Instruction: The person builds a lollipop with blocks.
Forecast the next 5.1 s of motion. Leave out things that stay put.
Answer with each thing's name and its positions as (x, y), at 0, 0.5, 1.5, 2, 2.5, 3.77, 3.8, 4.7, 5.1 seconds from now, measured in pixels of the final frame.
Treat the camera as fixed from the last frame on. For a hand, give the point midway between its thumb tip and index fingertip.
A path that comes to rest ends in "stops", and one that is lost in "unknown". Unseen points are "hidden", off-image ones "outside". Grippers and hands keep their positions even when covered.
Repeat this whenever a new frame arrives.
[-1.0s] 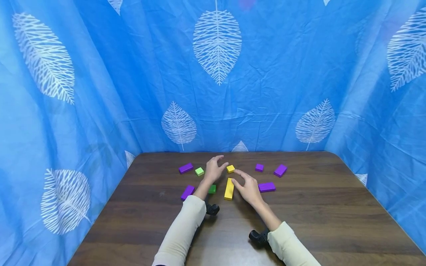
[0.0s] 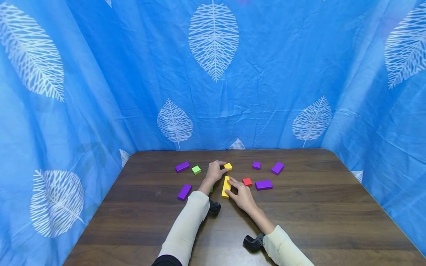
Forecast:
long yellow block: (226, 187) (226, 187) (231, 196) (230, 218) stops
small yellow square block: (228, 166) (227, 167) (225, 172) (224, 192) (225, 197) (228, 200) stops
left hand: (229, 167) (228, 167) (227, 172) (225, 192) (227, 197) (228, 198) stops
right hand: (228, 187) (228, 186) (232, 197) (231, 218) stops

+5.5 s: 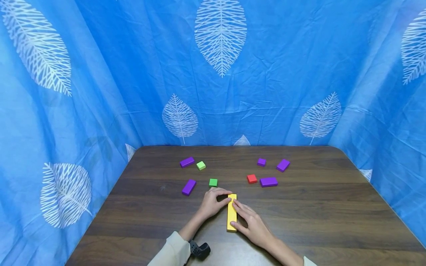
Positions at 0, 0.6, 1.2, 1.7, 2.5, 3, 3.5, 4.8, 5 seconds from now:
purple rectangular block: (189, 187) (189, 187) (189, 187) (189, 187) (190, 187) (190, 185) (201, 190) (213, 195) (216, 193)
left hand: (233, 196) (233, 197) (233, 197) (229, 191) (191, 179) (192, 185) (204, 189) (212, 196) (215, 194)

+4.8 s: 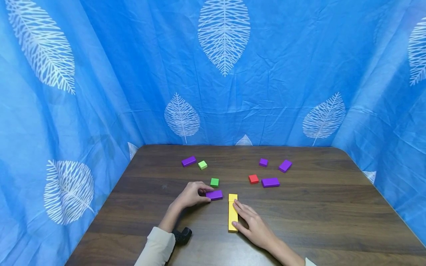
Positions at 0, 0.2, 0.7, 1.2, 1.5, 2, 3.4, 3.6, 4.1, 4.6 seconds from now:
purple rectangular block: (214, 195) (217, 193) (224, 190) (230, 189) (231, 191) hidden hidden (232, 191) stops
left hand: (214, 196) (216, 194) (223, 191) (228, 191) (230, 192) unknown

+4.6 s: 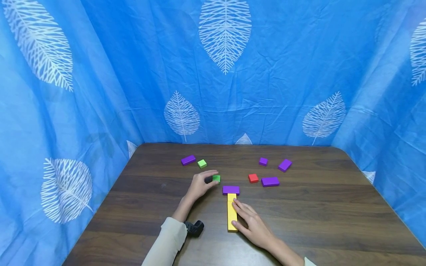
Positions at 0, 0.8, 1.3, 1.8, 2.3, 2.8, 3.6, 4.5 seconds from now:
green square block: (216, 179) (226, 179) (229, 180) (234, 182) stops
light green square block: (202, 163) (202, 163) (202, 163) (202, 163) (202, 163) (202, 163) (202, 163) (221, 179)
left hand: (219, 177) (229, 178) (231, 179) (236, 181) (237, 181) (233, 178) (203, 163) (222, 177)

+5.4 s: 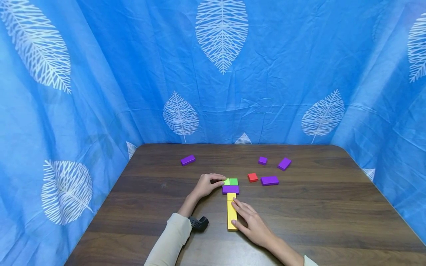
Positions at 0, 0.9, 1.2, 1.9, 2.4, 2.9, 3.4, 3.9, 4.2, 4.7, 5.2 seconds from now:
purple rectangular block: (188, 160) (188, 160) (188, 160) (188, 159) (189, 161) (204, 163) (212, 174) (213, 178) stops
left hand: (226, 181) (220, 171) (202, 159) (185, 160) (186, 162) (201, 164) (209, 175) (213, 181) (217, 184) stops

